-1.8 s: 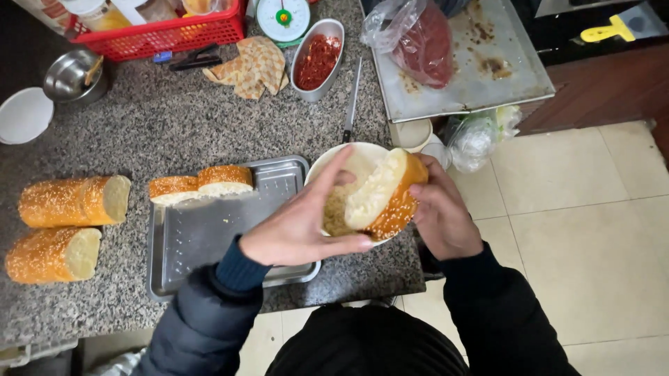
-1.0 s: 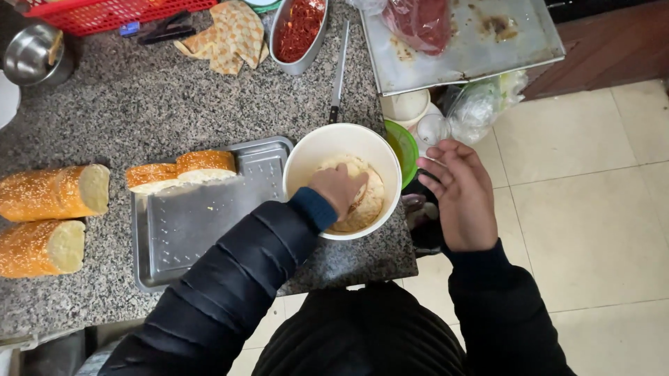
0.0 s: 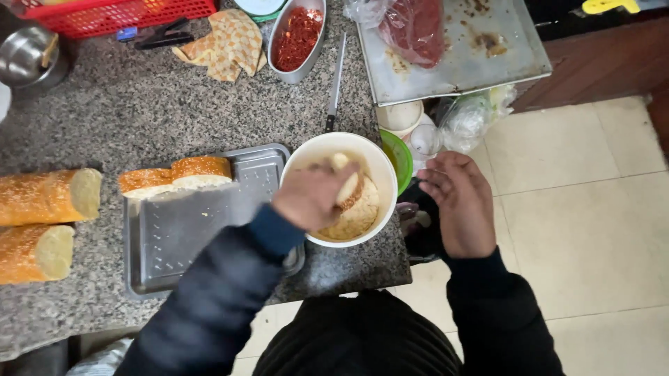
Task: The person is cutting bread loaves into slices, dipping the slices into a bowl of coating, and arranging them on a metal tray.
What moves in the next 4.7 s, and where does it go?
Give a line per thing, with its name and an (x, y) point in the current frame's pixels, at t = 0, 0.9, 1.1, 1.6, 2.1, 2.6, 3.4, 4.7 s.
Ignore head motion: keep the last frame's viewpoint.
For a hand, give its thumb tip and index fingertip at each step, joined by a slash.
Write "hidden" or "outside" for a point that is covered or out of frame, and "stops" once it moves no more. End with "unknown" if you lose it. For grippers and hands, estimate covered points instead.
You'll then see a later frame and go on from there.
sesame bread slice: (346, 183) (300, 184) (309, 195) (303, 199) (308, 204) (315, 212) (296, 203) (203, 210)
left hand: (340, 213)/(357, 169) (281, 210)/(282, 137) (289, 222)/(297, 150) (284, 220)/(293, 151) (292, 226)/(302, 157) (297, 234)/(310, 163) (274, 231)/(273, 157) (203, 217)/(169, 198)
right hand: (449, 163)/(442, 159) (366, 188)/(360, 180) (351, 179)/(350, 160) (353, 184)/(349, 180) (330, 193)/(320, 189) (343, 163)/(339, 161) (358, 201)/(373, 184) (234, 225)/(251, 207)

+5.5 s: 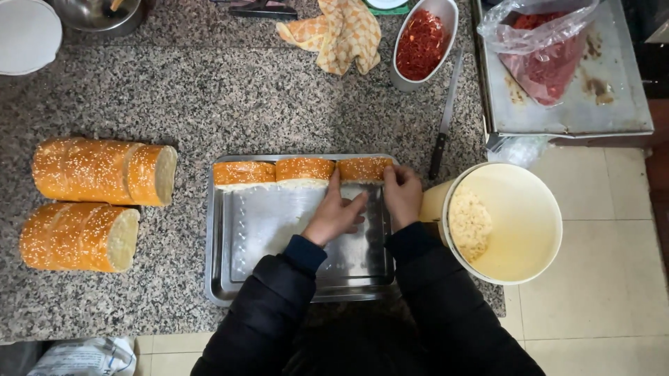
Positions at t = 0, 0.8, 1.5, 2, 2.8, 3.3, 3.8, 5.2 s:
sesame bread slice: (153, 174) (153, 174) (153, 174) (154, 167) (322, 238) (574, 227) (460, 206) (498, 216)
left hand: (368, 195)/(338, 171) (274, 229)/(261, 194) (154, 203)/(172, 212) (140, 167)/(155, 208) (303, 247)/(272, 201) (585, 277)/(601, 187) (446, 234)/(479, 200) (489, 245)/(495, 165)
right hand: (385, 166)/(389, 169) (396, 168)/(407, 165) (300, 218)/(305, 204) (328, 234)/(326, 223) (359, 295)/(381, 208) (608, 255)/(625, 206) (626, 224)/(612, 207) (565, 253)/(578, 233)

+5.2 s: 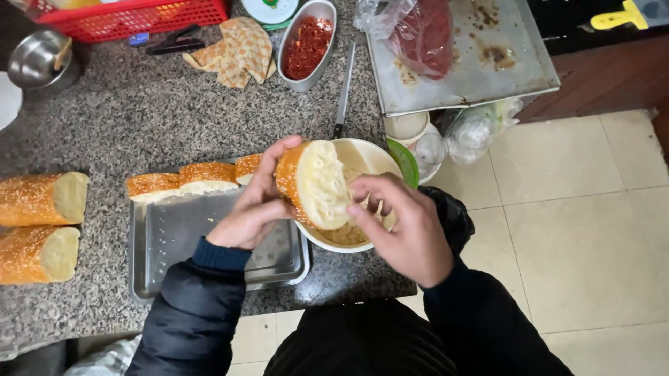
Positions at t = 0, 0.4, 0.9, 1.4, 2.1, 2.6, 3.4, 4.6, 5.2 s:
sesame bread slice: (313, 185) (302, 185) (297, 184) (292, 180) (341, 163) (375, 191) (361, 186) (306, 184) (300, 190)
left hand: (293, 211)/(296, 138) (280, 211)/(281, 140) (271, 210)/(273, 139) (268, 206)/(267, 135) (327, 202)/(298, 136) (371, 249)/(379, 123) (357, 214)/(383, 172) (284, 212)/(285, 142) (278, 222)/(276, 151)
right hand: (349, 208)/(348, 186) (385, 187)/(383, 184) (384, 197)/(383, 191) (438, 180)/(441, 172) (354, 217)/(379, 169) (385, 206)/(379, 152) (462, 169)/(453, 162) (360, 197)/(360, 175) (377, 185)/(375, 188)

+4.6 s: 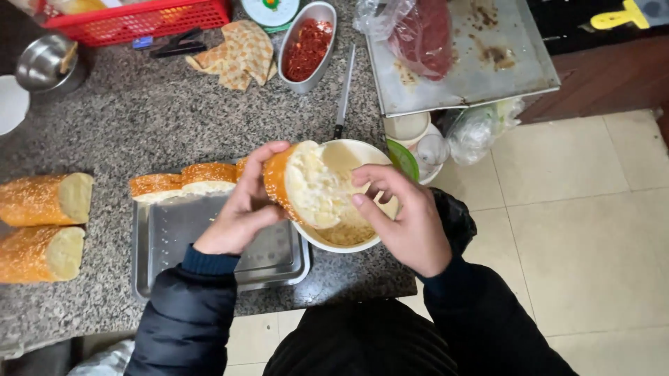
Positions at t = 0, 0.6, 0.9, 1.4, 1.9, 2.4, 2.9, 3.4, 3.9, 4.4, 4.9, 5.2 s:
sesame bread slice: (304, 185) (296, 192) (308, 201) (299, 206) (297, 220) (209, 245) (149, 232) (160, 208) stops
sesame bread slice: (59, 254) (59, 254) (59, 254) (59, 254) (59, 254) (59, 254) (59, 254) (59, 254) (59, 254) (59, 254) (88, 242) (65, 242)
left hand: (282, 212)/(282, 144) (276, 223)/(273, 153) (282, 229)/(284, 159) (282, 234)/(279, 166) (287, 249)/(280, 181) (195, 272)/(177, 212) (134, 245)/(127, 233) (136, 229)/(139, 212) (136, 230)/(139, 211) (100, 255)/(103, 242) (70, 258)/(95, 270) (46, 242)/(61, 270)
right hand: (356, 198)/(355, 175) (373, 186)/(370, 189) (340, 197)/(334, 190) (336, 216)/(318, 205) (325, 242)/(315, 221) (236, 264)/(233, 240) (169, 233)/(199, 223) (181, 201)/(204, 200) (180, 198)/(204, 198) (191, 204)/(210, 203) (130, 221)/(136, 217) (143, 228)/(149, 223)

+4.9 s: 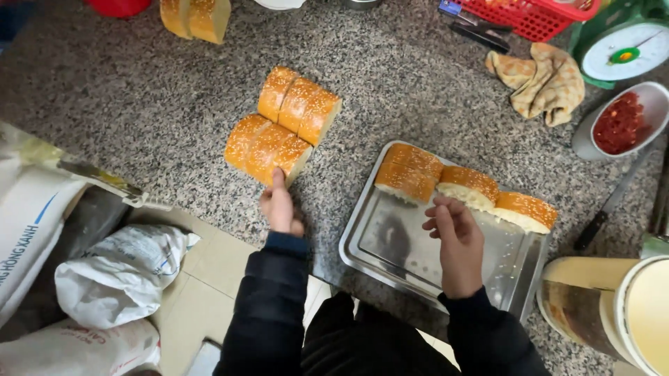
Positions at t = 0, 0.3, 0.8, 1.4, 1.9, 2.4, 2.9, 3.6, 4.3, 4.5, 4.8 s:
sesame bread slice: (289, 162) (291, 157) (422, 229) outside (594, 294) (610, 294) outside outside outside outside outside
left hand: (275, 171)/(271, 187) (287, 151)/(266, 177) (407, 217)/(384, 184) outside (567, 300)/(607, 293) (584, 305)/(626, 294) (649, 343)/outside outside (664, 350)/outside (648, 338)/outside (651, 340)/outside
right hand: (441, 208)/(436, 202) (452, 224)/(446, 217) (468, 279)/(485, 231) outside outside outside outside outside outside outside outside

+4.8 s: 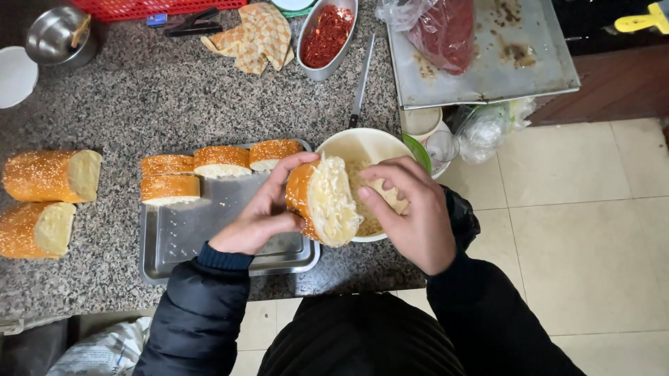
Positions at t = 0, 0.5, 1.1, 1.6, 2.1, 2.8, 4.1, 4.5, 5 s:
sesame bread slice: (323, 201) (311, 185) (395, 178) (377, 180) (367, 191) (368, 184) (331, 185) (308, 220) (207, 222)
left hand: (297, 220)/(307, 155) (289, 211)/(285, 138) (366, 235)/(347, 128) (364, 212)/(393, 163) (350, 211)/(379, 182) (357, 212)/(375, 164) (308, 211)/(308, 135) (293, 252)/(281, 172) (204, 233)/(173, 221)
right hand: (364, 191)/(363, 176) (380, 205)/(368, 190) (419, 187)/(411, 141) (456, 160)/(466, 133) (458, 159)/(448, 154) (463, 162)/(453, 164) (377, 190)/(405, 161) (332, 203)/(358, 143) (239, 233)/(255, 211)

